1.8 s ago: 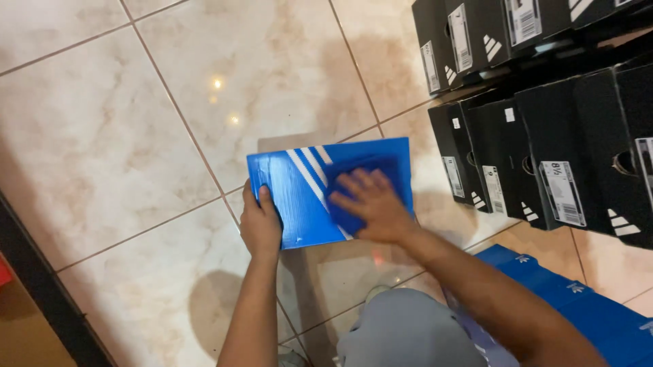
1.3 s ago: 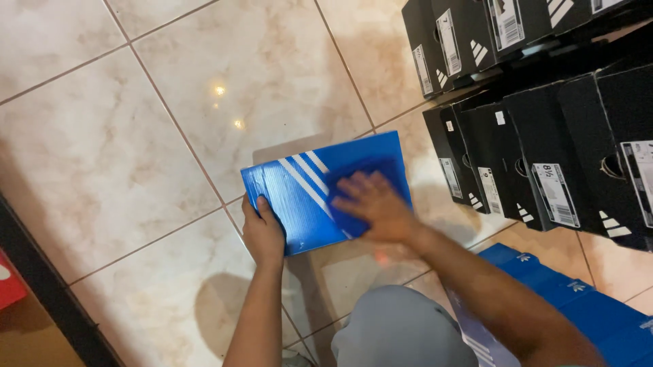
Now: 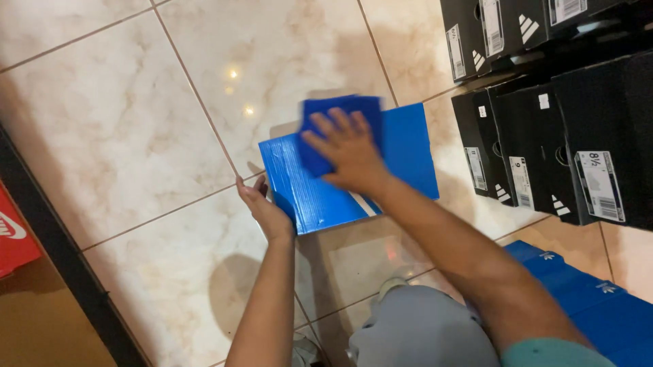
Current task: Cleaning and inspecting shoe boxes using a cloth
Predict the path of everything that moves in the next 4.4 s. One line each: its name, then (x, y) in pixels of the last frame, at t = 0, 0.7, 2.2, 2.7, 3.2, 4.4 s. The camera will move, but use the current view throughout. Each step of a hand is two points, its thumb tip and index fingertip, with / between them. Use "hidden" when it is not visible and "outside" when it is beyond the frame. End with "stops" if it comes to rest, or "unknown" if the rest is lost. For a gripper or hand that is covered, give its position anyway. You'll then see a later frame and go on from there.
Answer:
blue shoe box with white stripes: (349, 168) (349, 158) (351, 164) (352, 164) (352, 166) (339, 144)
blue cleaning cloth: (341, 131) (309, 182) (430, 111) (442, 135) (450, 173) (420, 89)
left hand: (244, 189)/(239, 179) (235, 195)/(227, 184) (306, 171)/(256, 160) (305, 169)/(256, 160) (305, 171)/(255, 161) (304, 161)/(267, 145)
right hand: (327, 182)/(307, 140) (308, 235)/(281, 197) (419, 94)/(422, 105) (432, 117)/(428, 128) (443, 158)/(434, 160) (413, 87)/(400, 95)

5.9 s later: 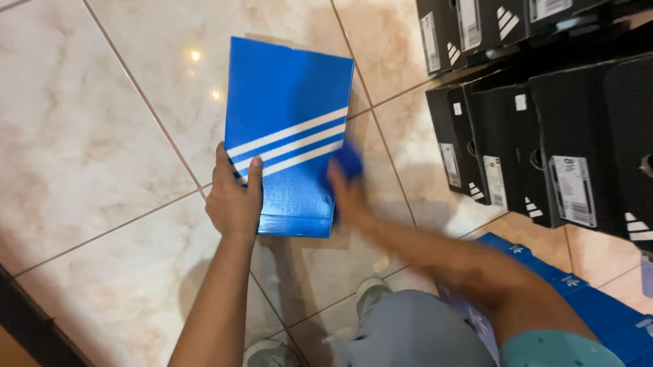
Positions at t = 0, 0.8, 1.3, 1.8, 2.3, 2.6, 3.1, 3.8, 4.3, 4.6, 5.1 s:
blue shoe box with white stripes: (290, 141) (283, 143) (281, 136) (269, 157) (272, 152) (274, 162) (274, 165) (290, 160) (299, 154) (295, 151) (306, 158)
blue cleaning cloth: (344, 167) (345, 56) (338, 221) (359, 129) (396, 152) (370, 132) (372, 117) (375, 95) (340, 218) (376, 91) (371, 188)
left hand: (258, 160)/(222, 146) (255, 162)/(218, 151) (249, 157)/(214, 148) (281, 224)/(257, 230) (330, 186)/(306, 142) (319, 177)/(305, 141) (323, 179)/(309, 144) (292, 159)/(267, 130) (276, 139)/(234, 117) (274, 138)/(229, 118) (275, 150)/(236, 130)
right hand: (331, 159)/(331, 168) (329, 58)/(338, 56) (320, 220)/(332, 207) (351, 128)/(365, 107) (404, 146)/(411, 138) (359, 135)/(370, 125) (360, 120)/(364, 104) (370, 90)/(375, 83) (331, 212)/(329, 208) (361, 89)/(354, 95) (365, 170)/(358, 164)

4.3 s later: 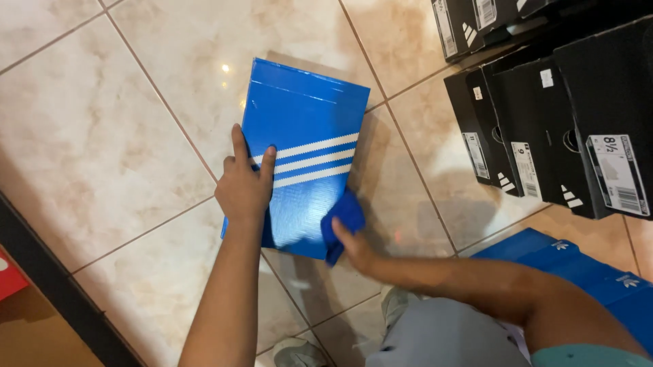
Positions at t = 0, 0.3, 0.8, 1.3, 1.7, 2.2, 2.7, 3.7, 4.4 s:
blue shoe box with white stripes: (298, 161) (293, 158) (305, 164) (260, 189) (246, 189) (253, 184) (260, 180) (256, 175) (261, 175)
blue cleaning cloth: (343, 221) (367, 95) (373, 190) (234, 249) (190, 121) (200, 154) (227, 208) (227, 228) (215, 113)
left hand: (273, 148)/(236, 130) (270, 148)/(230, 131) (270, 159)/(236, 142) (113, 215)/(160, 172) (122, 199)/(139, 167) (125, 199)/(143, 173) (134, 193)/(149, 168) (126, 196)/(144, 169) (139, 189)/(152, 162)
right hand: (332, 215)/(333, 212) (347, 95)/(349, 100) (363, 173)/(361, 167) (265, 318)/(209, 244) (188, 191)/(143, 128) (222, 228)/(170, 178) (243, 254)/(199, 216) (263, 275)/(204, 251) (227, 188)/(183, 128)

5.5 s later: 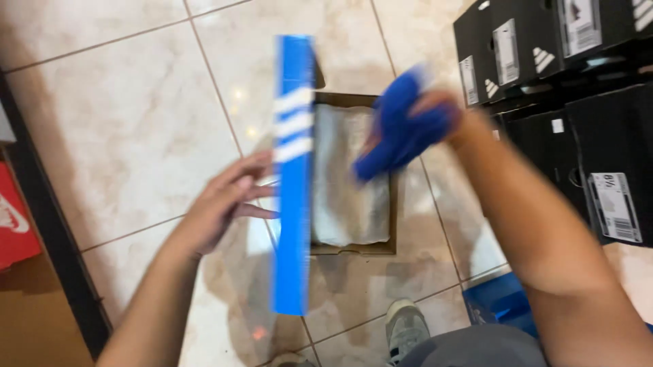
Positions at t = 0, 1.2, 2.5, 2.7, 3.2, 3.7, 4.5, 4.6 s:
left hand: (247, 176)/(263, 154) (256, 208)/(238, 200) unknown
right hand: (403, 135)/(375, 142) (376, 103)/(371, 113) unknown

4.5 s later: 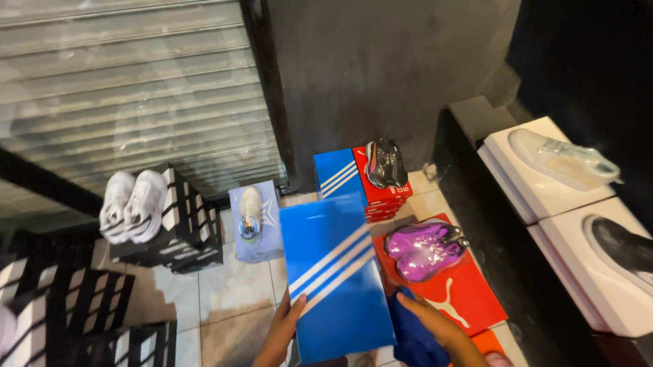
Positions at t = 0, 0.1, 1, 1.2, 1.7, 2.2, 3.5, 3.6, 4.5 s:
blue shoe box with white stripes: (335, 275) (317, 240) (343, 157) (344, 155) (344, 153) (345, 151) (340, 163) (340, 163) hidden
blue cleaning cloth: (416, 332) (410, 316) (342, 233) (340, 233) (341, 225) (344, 221) (355, 276) (364, 280) outside
left hand: (304, 289)/(300, 275) (294, 261)/(291, 254) (328, 183)/(315, 193) (331, 175)/(317, 193) (326, 183)/(313, 190) (328, 182)/(315, 189) (302, 231)/(308, 232) (316, 239)/(323, 240) outside
right hand: (398, 295)/(392, 288) (392, 283)/(385, 277) (354, 215)/(352, 226) (352, 213)/(356, 223) (353, 206)/(357, 218) (351, 203)/(353, 212) (392, 266)/(379, 257) (400, 275)/(388, 265) outside

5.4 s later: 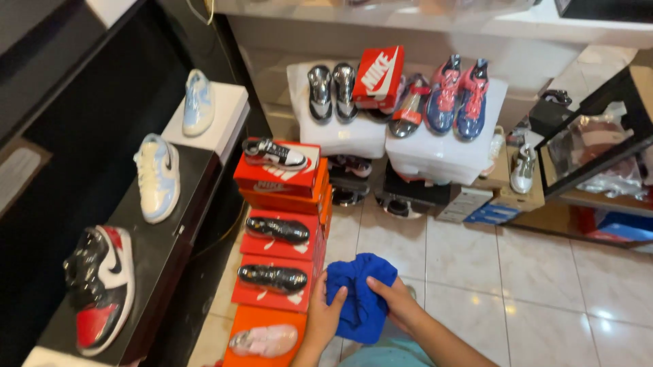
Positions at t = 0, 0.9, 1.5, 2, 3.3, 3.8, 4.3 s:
blue cleaning cloth: (361, 294) (423, 135) (407, 86) (440, 70) (576, 162) (549, 140) (550, 178)
small red Nike shoe box: (379, 77) (379, 77) (376, 64) (406, 88) (527, 153) (515, 170) (539, 200)
left hand: (343, 287)/(328, 269) (374, 125)/(368, 126) (364, 90)/(370, 99) (383, 106)/(377, 100) (509, 155)/(531, 148) (482, 172)/(524, 164) (519, 186)/(560, 186)
right hand: (368, 280)/(365, 266) (432, 130)/(433, 126) (409, 83)/(416, 84) (420, 80)/(429, 58) (538, 151)/(583, 140) (537, 125)/(556, 131) (516, 161)/(557, 166)

